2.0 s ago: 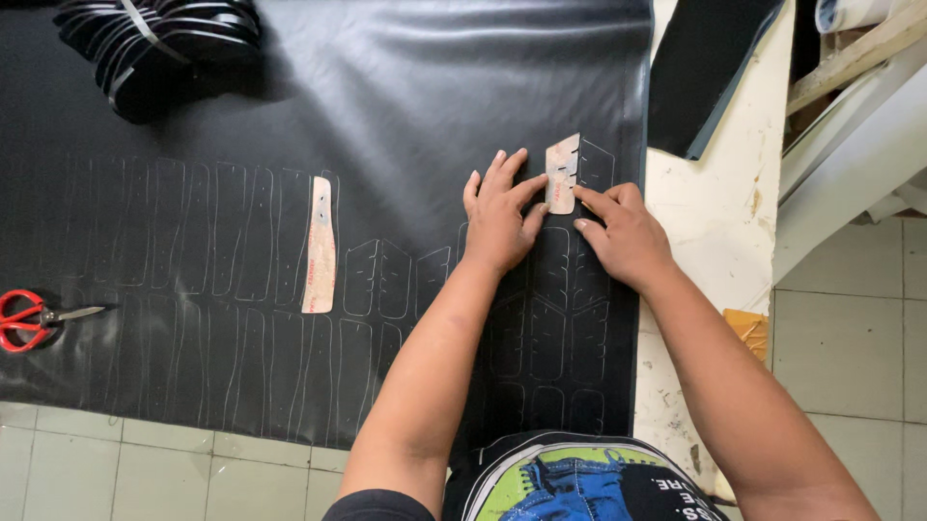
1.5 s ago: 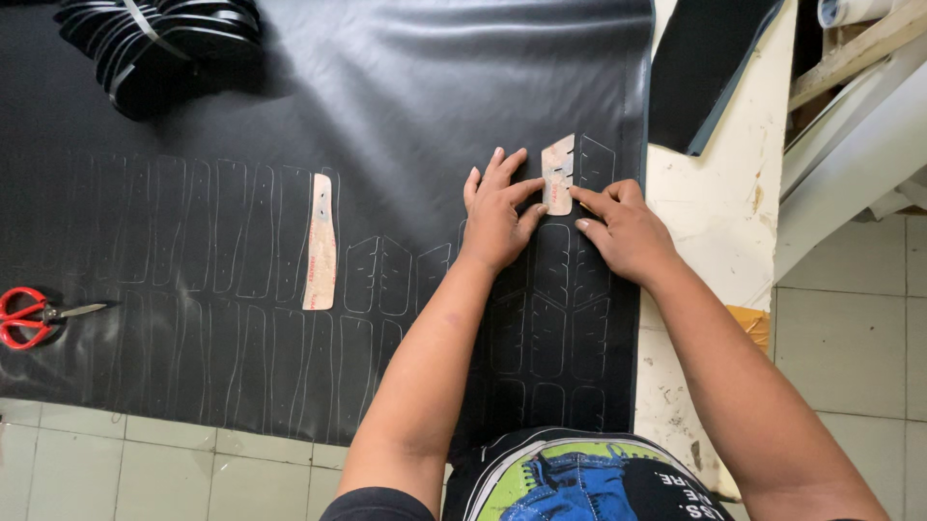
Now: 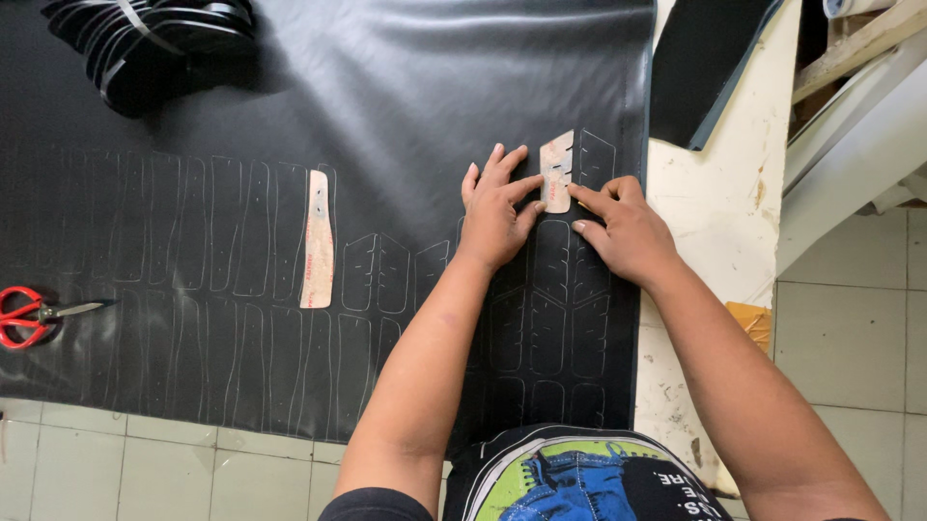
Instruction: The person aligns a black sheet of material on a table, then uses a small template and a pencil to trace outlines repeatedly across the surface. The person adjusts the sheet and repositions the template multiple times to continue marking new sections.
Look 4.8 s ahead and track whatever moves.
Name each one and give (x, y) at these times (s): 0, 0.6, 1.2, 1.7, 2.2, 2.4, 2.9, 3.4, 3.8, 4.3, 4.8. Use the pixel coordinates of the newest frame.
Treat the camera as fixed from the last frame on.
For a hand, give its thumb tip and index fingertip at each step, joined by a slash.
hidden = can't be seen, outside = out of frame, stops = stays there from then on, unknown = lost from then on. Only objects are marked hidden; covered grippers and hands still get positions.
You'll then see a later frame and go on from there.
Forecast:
thin marking pencil: hidden hidden (544, 185) (545, 180) (558, 163) (563, 156) (576, 139) (576, 158) (580, 178) (582, 197) (567, 205)
left hand: (541, 208)/(542, 179) (540, 210)/(550, 190) (585, 221)/(558, 189) (582, 218)/(555, 177) (559, 203)/(568, 196) (547, 209)/(564, 203) (546, 200)/(562, 198) (543, 200)/(562, 192) (541, 197)/(550, 190) (534, 192)/(552, 191) (529, 189)/(554, 193)
right hand: (577, 228)/(573, 191) (579, 229)/(575, 191) (541, 169)/(545, 185) (538, 166)/(543, 171) (553, 125)/(554, 124) (573, 112)/(576, 112) (578, 132)/(581, 131) (581, 156)/(580, 154) (585, 169)/(583, 167) (584, 198)/(583, 192) (565, 206)/(569, 203)

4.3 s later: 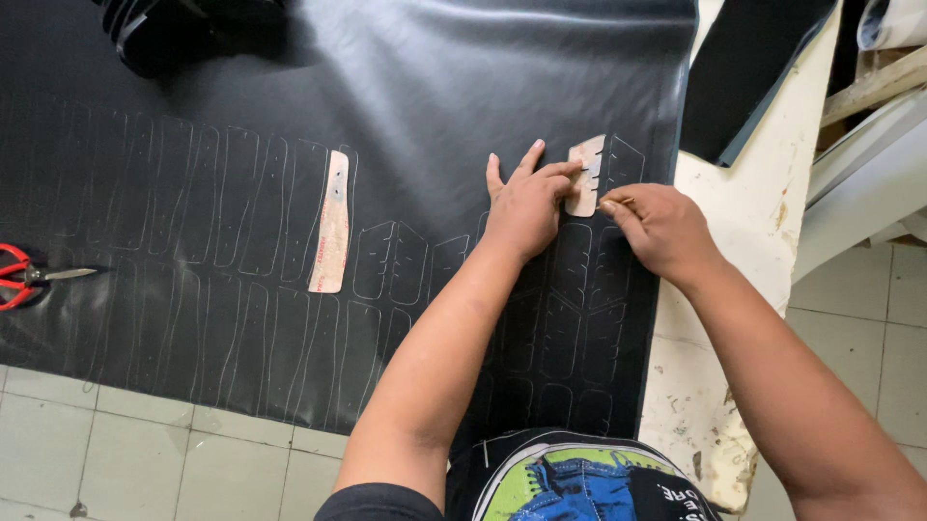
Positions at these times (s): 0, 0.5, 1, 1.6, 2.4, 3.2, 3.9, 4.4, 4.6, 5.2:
small notched cardboard template: (585, 177) (585, 175) (585, 168) (584, 177) (543, 174) (542, 170) stops
thin marking pencil: (605, 205) (589, 213) hidden hidden (572, 200) (566, 202) (566, 203) (582, 132) hidden hidden
left hand: (554, 196)/(573, 197) (551, 193)/(574, 199) (564, 202)/(572, 201) (569, 204)/(569, 204) (521, 203)/(521, 170) (521, 198)/(525, 163) (524, 200)/(526, 165) (563, 212)/(539, 177) (571, 224)/(537, 179) (569, 224)/(533, 180)
right hand: (608, 207)/(606, 201) (588, 214)/(591, 210) (586, 182)/(586, 183) (606, 160)/(602, 162) (573, 217)/(563, 187) (567, 225)/(557, 186) (565, 227)/(556, 187) (576, 150)/(571, 148) (534, 154)/(538, 153) (530, 163)/(534, 170)

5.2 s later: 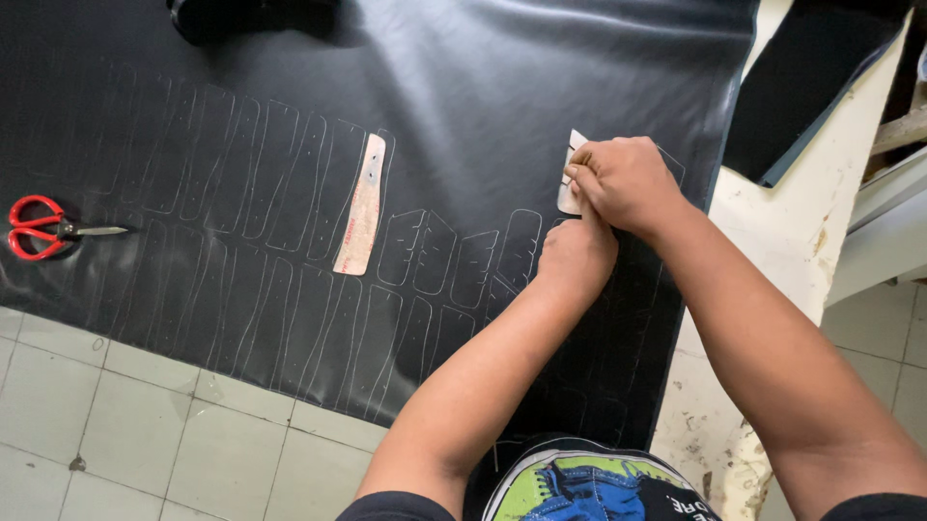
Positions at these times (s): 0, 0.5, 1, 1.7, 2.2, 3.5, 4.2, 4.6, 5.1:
small notched cardboard template: (571, 172) (575, 172) (582, 154) (585, 169) (583, 170) (585, 171) (581, 171) stops
thin marking pencil: hidden hidden hidden (607, 144) (596, 197) (614, 175) (615, 261) (616, 258) (598, 235)
left hand: (599, 232)/(566, 183) (594, 223)/(573, 182) (581, 207)/(582, 207) (572, 198)/(573, 194) (561, 201)/(574, 195) (565, 202)/(573, 191) (559, 196)/(562, 173) (500, 244)/(509, 204) (487, 245)/(492, 200)
right hand: (570, 166)/(572, 173) (575, 148)/(577, 146) (579, 124)/(582, 124) (613, 132)/(615, 135) (595, 197)/(599, 197) (627, 163)/(623, 168) (626, 271)/(626, 244) (623, 269)/(622, 246) (561, 205)/(612, 180)

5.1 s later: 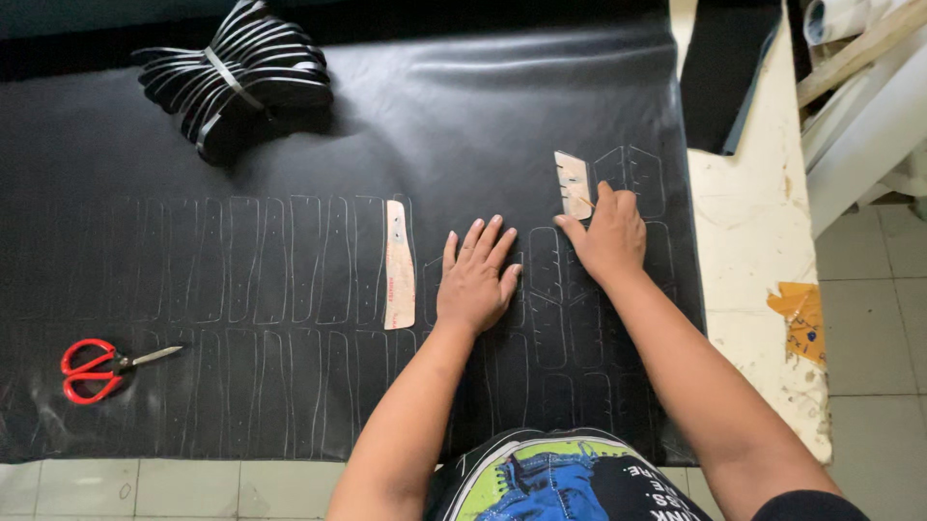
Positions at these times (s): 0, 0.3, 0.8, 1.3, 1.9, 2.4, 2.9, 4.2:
small notched cardboard template: (574, 185) (568, 179) (548, 187) (542, 188) (541, 188) (543, 189) (541, 184) (538, 176)
thin marking pencil: (607, 233) (594, 225) (574, 211) (566, 218) (566, 219) (565, 219) (583, 168) hidden
left hand: (517, 267)/(510, 229) (518, 267)/(510, 229) (536, 222)/(527, 184) (532, 221)/(527, 185) (531, 221)/(526, 186) (531, 222)/(528, 185) (542, 224)/(540, 206) (551, 221)/(550, 206)
right hand: (566, 218)/(603, 186) (557, 212)/(589, 189) (564, 223)/(567, 197) (562, 234)/(556, 200) (562, 236)/(557, 201) (563, 238)/(557, 201) (571, 178)/(566, 169) (545, 146)/(547, 145)

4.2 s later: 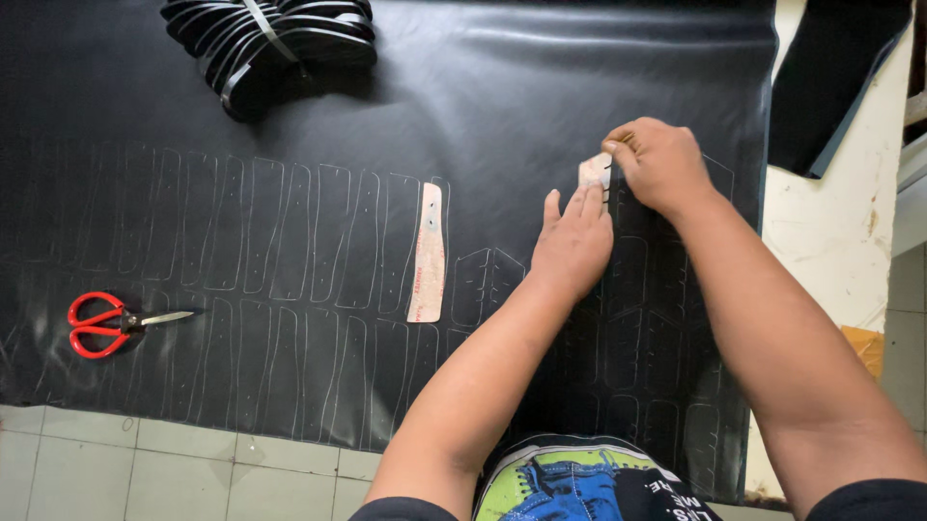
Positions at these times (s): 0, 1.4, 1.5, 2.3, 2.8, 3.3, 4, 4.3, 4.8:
thin marking pencil: hidden (614, 196) (612, 196) (597, 226) (618, 194) (622, 183) (644, 304) (651, 299) (619, 249)
left hand: (600, 227)/(600, 210) (577, 227)/(590, 210) (576, 221)/(589, 198) (567, 214)/(584, 207) (580, 216)/(581, 209) (580, 219)/(580, 210) (494, 342)/(492, 309) (477, 361)/(470, 322) (479, 363)/(471, 325)
right hand: (608, 143)/(609, 141) (621, 188)/(620, 185) (618, 192)/(615, 189) (600, 224)/(602, 221) (609, 197)/(606, 196) (611, 182)/(608, 178) (630, 323)/(641, 289) (630, 312)/(644, 280) (605, 255)/(627, 240)

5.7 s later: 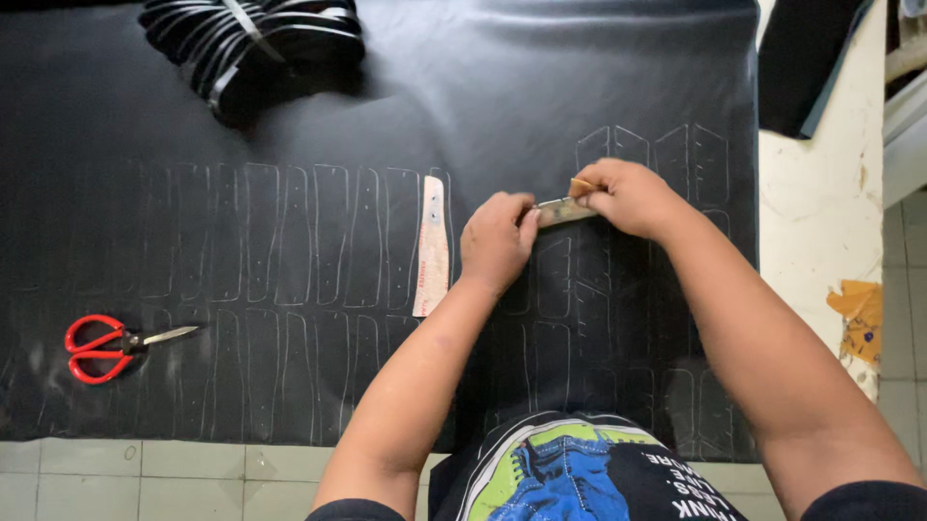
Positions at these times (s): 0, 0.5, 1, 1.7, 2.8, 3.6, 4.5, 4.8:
thin marking pencil: (582, 184) (587, 210) (588, 216) (594, 220) (589, 223) (586, 213) hidden hidden
left hand: (539, 213)/(533, 195) (530, 236)/(532, 205) (540, 236)/(541, 197) (538, 240)/(539, 199) (539, 241)/(540, 199) (553, 242)/(559, 222) (584, 279)/(578, 274) (588, 268)/(550, 223)
right hand: (579, 200)/(573, 193) (577, 223)/(574, 200) (574, 230)/(571, 198) (585, 229)/(576, 202) (579, 234)/(571, 206) (579, 228)/(575, 204) (537, 228)/(539, 227) (546, 219)/(549, 219)

